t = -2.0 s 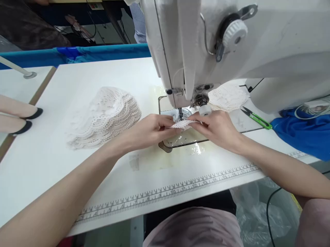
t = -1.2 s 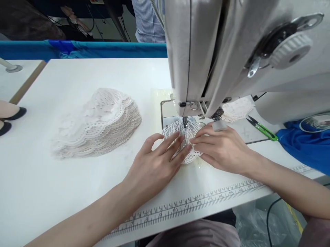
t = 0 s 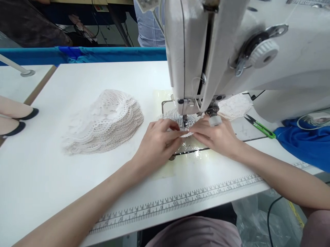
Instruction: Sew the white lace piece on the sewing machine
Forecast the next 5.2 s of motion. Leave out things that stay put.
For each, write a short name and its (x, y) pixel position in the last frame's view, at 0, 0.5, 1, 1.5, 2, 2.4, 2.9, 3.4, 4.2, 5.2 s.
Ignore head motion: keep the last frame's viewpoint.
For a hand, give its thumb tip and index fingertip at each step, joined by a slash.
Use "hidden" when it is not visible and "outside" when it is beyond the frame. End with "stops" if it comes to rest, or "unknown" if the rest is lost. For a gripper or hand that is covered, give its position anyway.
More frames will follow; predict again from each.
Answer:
white lace piece: (183, 125) (184, 127) (182, 126) (181, 121) (179, 119) (177, 115) (175, 111) (171, 107) (189, 145) (192, 143)
left hand: (181, 135)/(187, 134) (183, 138)/(187, 137) (184, 147)/(191, 137) (185, 140)/(190, 130) (184, 144)/(187, 133) (185, 142)/(187, 129) (185, 140)/(187, 127) (181, 136)/(181, 121) (182, 142)/(188, 134) (190, 144)/(189, 132)
right hand: (193, 131)/(189, 133) (193, 134)/(190, 135) (196, 135)/(193, 139) (194, 129)/(191, 129) (192, 134)/(191, 128) (191, 132)/(192, 128) (191, 130)/(190, 125) (192, 129)/(190, 124) (205, 130)/(192, 129) (196, 129)/(194, 127)

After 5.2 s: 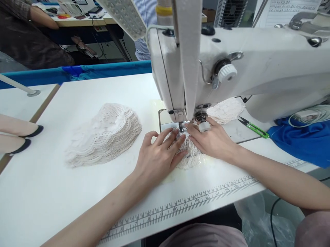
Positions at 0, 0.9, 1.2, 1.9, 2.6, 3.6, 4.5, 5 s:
white lace piece: (189, 149) (186, 145) (185, 145) (184, 142) (183, 140) (176, 131) (171, 121) (168, 117)
left hand: (186, 150)/(185, 138) (178, 155)/(184, 144) (177, 153)/(185, 144) (176, 147)/(185, 139) (175, 147)/(185, 139) (180, 152)/(183, 142) (179, 143)/(180, 133) (176, 140)/(177, 126)
right hand: (191, 135)/(190, 133) (197, 146)/(191, 151) (199, 146)/(193, 152) (197, 142)/(188, 144) (193, 141)/(188, 143) (194, 140)/(184, 140) (195, 134)/(185, 132) (198, 131)/(187, 131)

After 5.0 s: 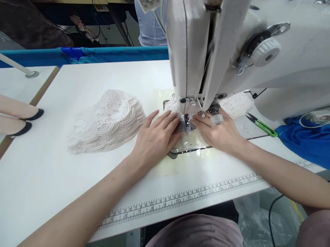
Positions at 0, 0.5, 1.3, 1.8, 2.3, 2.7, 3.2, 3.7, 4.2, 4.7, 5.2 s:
white lace piece: (174, 108) (191, 150) (182, 153) (178, 149) (178, 150) (178, 157) (179, 170) (177, 139) (179, 134) (179, 131) (178, 130)
left hand: (181, 132)/(182, 118) (188, 151)/(194, 142) (172, 142)/(184, 130) (185, 144)/(181, 143) (179, 143)/(172, 156) (179, 145)/(186, 140) (186, 156)/(188, 159) (185, 149)/(193, 141) (185, 143)/(196, 134) (184, 140)/(193, 131) (185, 140)/(193, 130)
right hand: (204, 125)/(192, 124) (206, 123)/(198, 126) (186, 147)/(187, 140) (191, 142)/(190, 136) (194, 141)/(189, 143) (197, 150)/(193, 153) (197, 154)/(194, 156) (190, 131)/(192, 135) (202, 131)/(194, 130) stops

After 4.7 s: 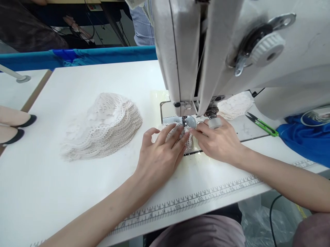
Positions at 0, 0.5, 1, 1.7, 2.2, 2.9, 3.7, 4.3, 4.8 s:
white lace piece: (177, 134) (176, 133) (178, 129) (181, 130) (184, 129) (176, 129) (174, 128) (174, 123) (173, 119)
left hand: (183, 144)/(192, 134) (183, 144)/(191, 133) (187, 148)/(189, 139) (168, 127)/(179, 130) (185, 133)/(184, 141) (181, 145)/(188, 138) (186, 150)/(191, 142) (186, 148)/(191, 138) (187, 143)/(190, 133)
right hand: (201, 133)/(195, 132) (200, 133)/(194, 131) (200, 132)/(190, 131) (194, 128)/(191, 131) (193, 129)/(190, 130) (195, 134)/(193, 138) (194, 138)/(191, 138) (193, 137)/(191, 133) (192, 133)/(190, 129)

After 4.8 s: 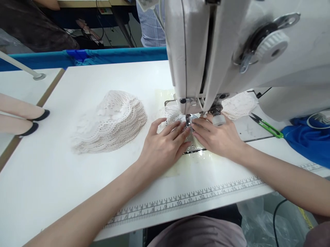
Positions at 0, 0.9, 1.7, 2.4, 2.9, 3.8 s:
white lace piece: (176, 117) (177, 126) (189, 136) (193, 133) (194, 132) (196, 127)
left hand: (189, 141)/(193, 131) (174, 132)/(178, 128) (176, 138)/(187, 129) (181, 143)/(195, 136) stops
right hand: (195, 131)/(193, 127) (197, 137)/(186, 137) (198, 139)/(195, 141) (198, 128)/(194, 123) (198, 129)/(196, 124) (204, 134)/(195, 136)

